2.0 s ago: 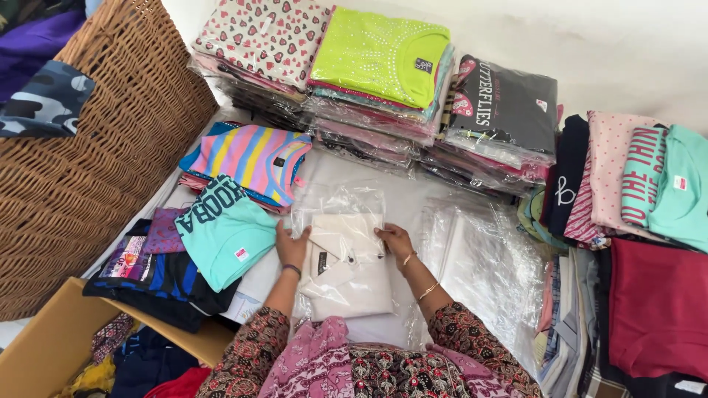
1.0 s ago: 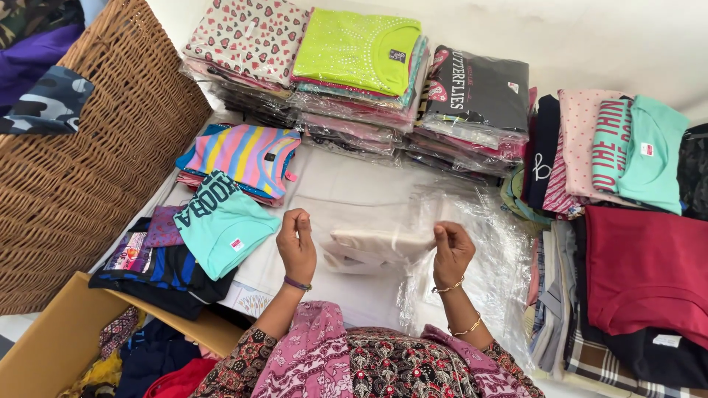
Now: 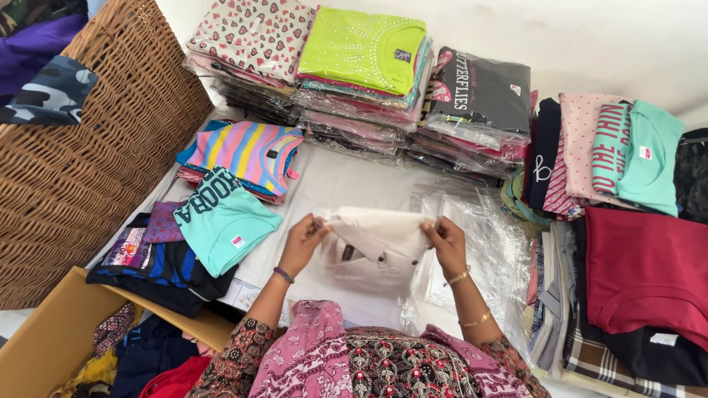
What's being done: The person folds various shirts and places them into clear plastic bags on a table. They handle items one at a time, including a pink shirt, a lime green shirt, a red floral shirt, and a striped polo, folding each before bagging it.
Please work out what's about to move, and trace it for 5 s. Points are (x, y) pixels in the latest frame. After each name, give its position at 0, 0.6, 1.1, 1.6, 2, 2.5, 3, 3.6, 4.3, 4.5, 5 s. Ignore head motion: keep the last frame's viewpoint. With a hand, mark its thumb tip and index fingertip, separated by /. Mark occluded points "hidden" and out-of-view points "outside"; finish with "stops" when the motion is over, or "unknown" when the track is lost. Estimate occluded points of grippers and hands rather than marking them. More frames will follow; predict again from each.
cream collared shirt in clear bag: (376, 241) (353, 253) (353, 252) (352, 248) (355, 248) (356, 254) (471, 115) (491, 85) stops
empty clear plastic bag: hidden hidden hidden hidden hidden hidden hidden hidden (463, 252) (460, 254) (418, 247)
left hand: (330, 230)/(329, 222) (372, 246)/(358, 216) (376, 254)/(362, 221) (359, 232)/(352, 212) (346, 229)/(336, 204) (343, 227)/(332, 204) (323, 232)/(310, 212) (325, 235)/(309, 212) (323, 236)/(309, 210) (327, 234)/(311, 207) (396, 242)/(392, 233)
right hand: (424, 224)/(424, 229) (394, 226)/(393, 222) (393, 228)/(394, 224) (370, 229)/(379, 210) (381, 222)/(404, 205) (379, 233)/(385, 225) (525, 123)/(518, 115) (513, 119)/(509, 118) (456, 272)/(488, 260) (475, 272)/(482, 261) (402, 272)/(395, 258)

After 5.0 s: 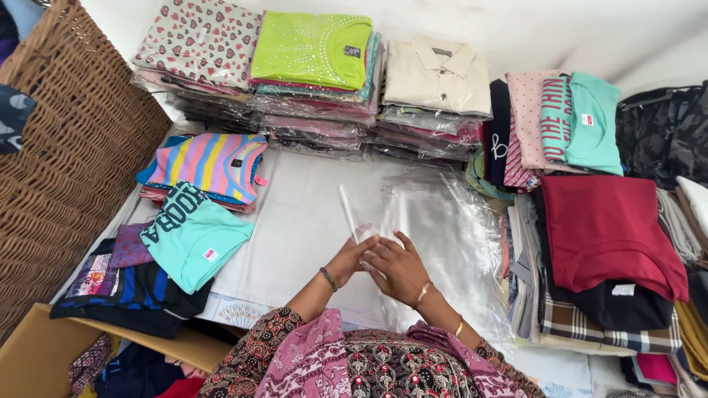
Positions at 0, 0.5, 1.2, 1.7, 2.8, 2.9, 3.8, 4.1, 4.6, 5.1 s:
empty clear plastic bag: (393, 238) (352, 243) (345, 222) stops
left hand: (370, 235)/(367, 228) (306, 239)/(288, 232) (295, 179)/(283, 142) (260, 191)/(235, 178) (238, 181)/(201, 193) (243, 186)/(213, 194) (225, 177)/(192, 194) (226, 179)/(216, 185) (215, 171)/(204, 192) (221, 164)/(202, 172)
right hand: (379, 262)/(370, 250) (367, 280)/(378, 247) (398, 264)/(401, 239) (384, 262)/(399, 234) stops

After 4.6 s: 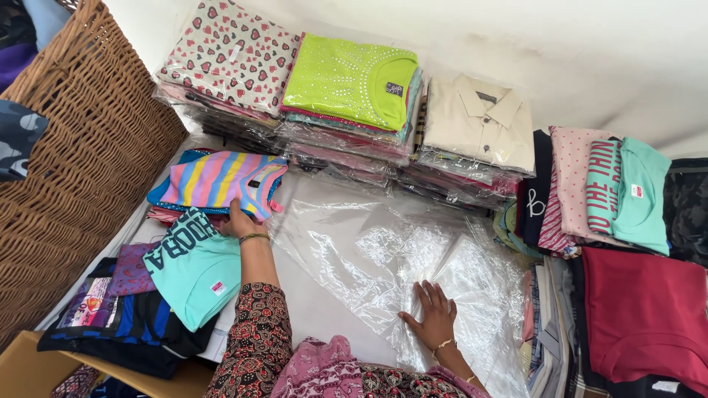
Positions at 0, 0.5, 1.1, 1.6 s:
left hand: (235, 199)/(221, 217) (243, 192)/(221, 196) (221, 174)/(201, 185) (231, 187)/(228, 184)

